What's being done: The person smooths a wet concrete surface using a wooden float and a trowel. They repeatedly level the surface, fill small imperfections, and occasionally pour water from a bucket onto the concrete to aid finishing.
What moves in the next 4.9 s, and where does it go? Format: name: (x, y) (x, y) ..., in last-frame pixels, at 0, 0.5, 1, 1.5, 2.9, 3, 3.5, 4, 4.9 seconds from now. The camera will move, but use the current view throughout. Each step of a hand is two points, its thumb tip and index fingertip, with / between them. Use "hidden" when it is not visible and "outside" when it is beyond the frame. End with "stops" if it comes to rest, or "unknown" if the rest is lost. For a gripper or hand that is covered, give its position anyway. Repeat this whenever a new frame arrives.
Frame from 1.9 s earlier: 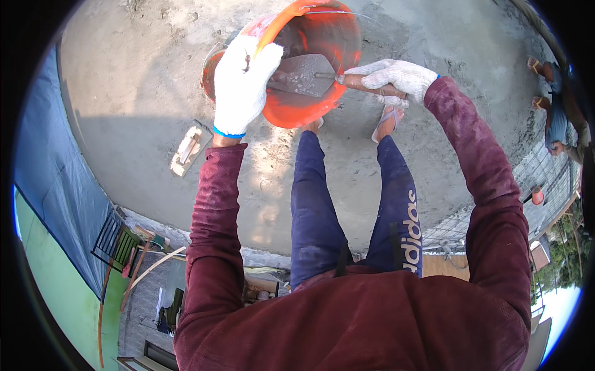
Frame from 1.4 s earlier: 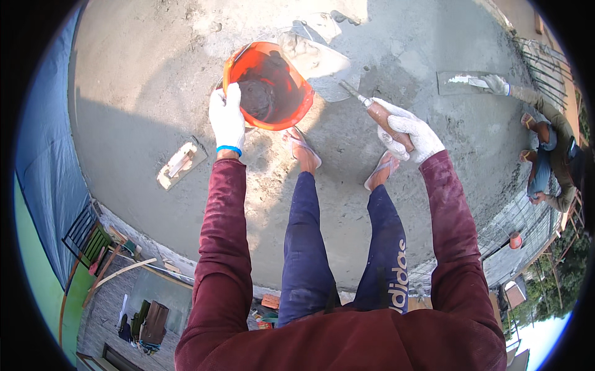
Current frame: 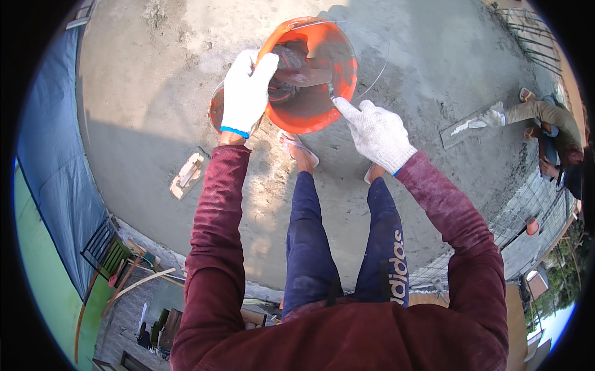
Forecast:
stack of nested orange buckets: (297, 77) (292, 88) (288, 106) (244, 110) (356, 123) (367, 131) (432, 188) (439, 182) (439, 182)
pointed steel trowel with wooden handle: (324, 82) (339, 81) (310, 120) (323, 75) (405, 243) (402, 248) (386, 262) (374, 158) (204, 214)
left hand: (273, 58)/(267, 66) (299, 64)/(287, 66) (271, 91)/(267, 96) (210, 135)/(210, 134) (328, 139)/(321, 130) (362, 153)/(354, 136) (416, 186)/(404, 167) (359, 200)/(370, 205) (205, 218)/(212, 209)
right hand: (359, 126)/(343, 102) (362, 116)/(353, 95) (345, 126)/(333, 122) (363, 94)/(354, 87) (401, 231)/(396, 232) (400, 247)/(392, 250) (390, 267)/(386, 264) (387, 194)/(387, 172) (195, 149)/(196, 139)

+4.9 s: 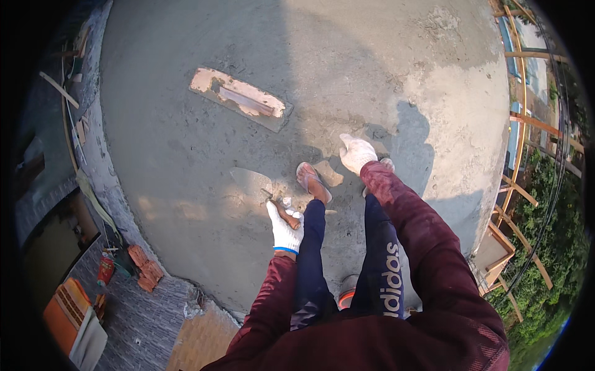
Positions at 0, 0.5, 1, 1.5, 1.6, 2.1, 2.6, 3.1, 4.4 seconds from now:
pointed steel trowel with wooden handle: (266, 194) (260, 177) (288, 96) (302, 29) (288, 36) (249, 94) (231, 58) (195, 94) (221, 116)
long wooden float: (241, 99) (250, 93) (440, 102) (460, 207) (463, 202) (487, 149) (464, 103) (483, 145) (431, 52)
left hand: (268, 204)/(282, 202) (249, 197)/(263, 180) (272, 111)/(289, 103) (297, 39)/(301, 37) (282, 48)/(285, 49) (254, 101)/(253, 103) (234, 66)/(236, 65) (202, 103)/(204, 98) (227, 129)/(228, 130)
right hand: (341, 150)/(343, 139) (261, 103)/(246, 96) (440, 113)/(453, 105) (456, 208)/(460, 217) (459, 199)/(462, 209) (480, 154)/(487, 156) (456, 119)/(466, 113) (476, 149)/(485, 154) (432, 71)/(433, 57)

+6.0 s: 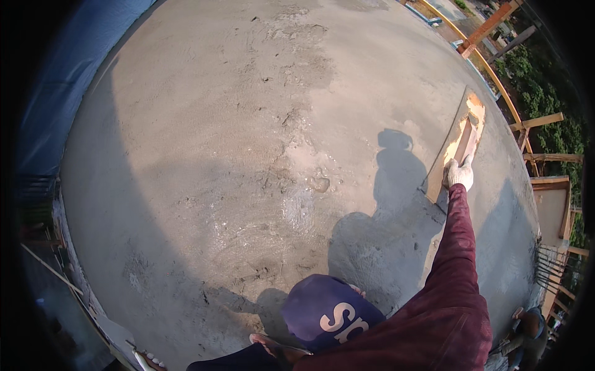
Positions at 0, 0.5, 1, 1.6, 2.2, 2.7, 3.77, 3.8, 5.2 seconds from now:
pointed steel trowel with wooden handle: (130, 345) outside (133, 361) (131, 247) (132, 282) (137, 261) (144, 230) (143, 229) outside
long wooden float: (456, 148) (308, 56) (325, 122) (288, 149) (370, 160) (242, 174) (486, 284) (486, 277) (215, 223)
left hand: (134, 350)/(141, 347) outside outside/(142, 369) (139, 276)/(150, 270) (142, 309)/(153, 305) (145, 290)/(157, 286) (147, 257)/(160, 249) (145, 257)/(157, 248) outside
right hand: (454, 161)/(469, 154) (324, 65)/(330, 46) (352, 140)/(343, 111) (325, 157)/(312, 143) (386, 192)/(390, 168) (250, 191)/(250, 170) (468, 301)/(488, 295) (469, 295)/(489, 289) (246, 222)/(212, 199)

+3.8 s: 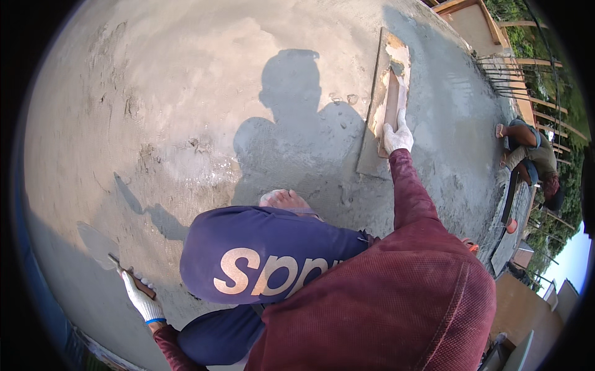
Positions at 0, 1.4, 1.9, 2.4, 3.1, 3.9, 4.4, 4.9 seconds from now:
pointed steel trowel with wooden handle: (113, 258) outside outside outside outside outside outside outside
long wooden float: (386, 103) (150, 223) (132, 234) (169, 241) (205, 262) (293, 329) (215, 337) (308, 339)
left hand: (123, 274)/(130, 267) outside outside outside outside outside outside outside
right hand: (384, 128)/(401, 110) (163, 204)/(136, 208) (135, 224)/(112, 218) (177, 243)/(152, 235) (202, 237)/(198, 250) (273, 321)/(276, 329) (213, 329)/(212, 339) (297, 333)/(304, 339)

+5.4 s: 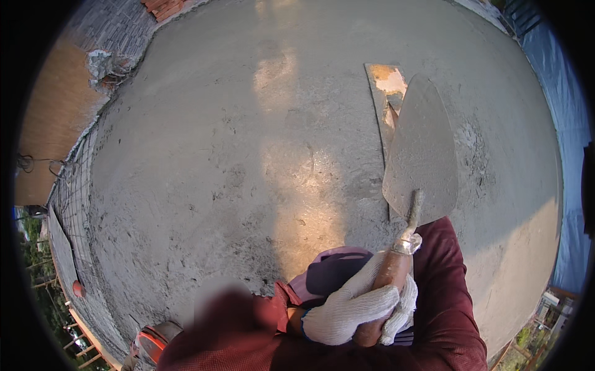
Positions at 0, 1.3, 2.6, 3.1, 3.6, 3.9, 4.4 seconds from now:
pointed steel trowel with wooden handle: (415, 204) (452, 246) (475, 304) (481, 303) (407, 319) (302, 347) outside
long wooden float: (389, 125) (421, 211) (446, 247) (454, 317) (470, 247) (509, 332) (544, 321)
left hand: (387, 292)/(405, 293) (442, 277)/(446, 241) (444, 346)/(466, 308) (439, 369)/(450, 319) (409, 360)/(400, 342) outside outside
right hand: (384, 151)/(385, 129) (408, 225)/(430, 213) (442, 261)/(459, 260) (456, 321)/(460, 325) (468, 275)/(486, 257) (512, 353)/(521, 339) (534, 338)/(539, 319)

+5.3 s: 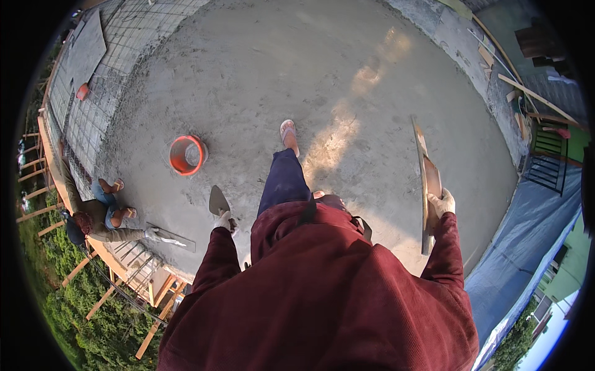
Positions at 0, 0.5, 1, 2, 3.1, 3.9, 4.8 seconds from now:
pointed steel trowel with wooden handle: (220, 207) (229, 114) (271, 80) (300, 54) (283, 41) (287, 48) (314, 67)
long wooden float: (428, 187) (361, 103) (318, 90) (359, 89) (323, 75) (343, 75) (368, 104)
left hand: (229, 207)/(230, 211) (234, 124)/(235, 127) (273, 91)/(270, 93) (293, 61)/(295, 58) (276, 46)/(281, 43) (284, 59)/(278, 53) (308, 74)/(304, 71)
right hand: (431, 194)/(441, 186) (377, 114)/(375, 107) (329, 103)/(318, 100) (367, 106)/(367, 94) (335, 86)/(328, 75) (352, 83)/(350, 73) (373, 122)/(379, 113)

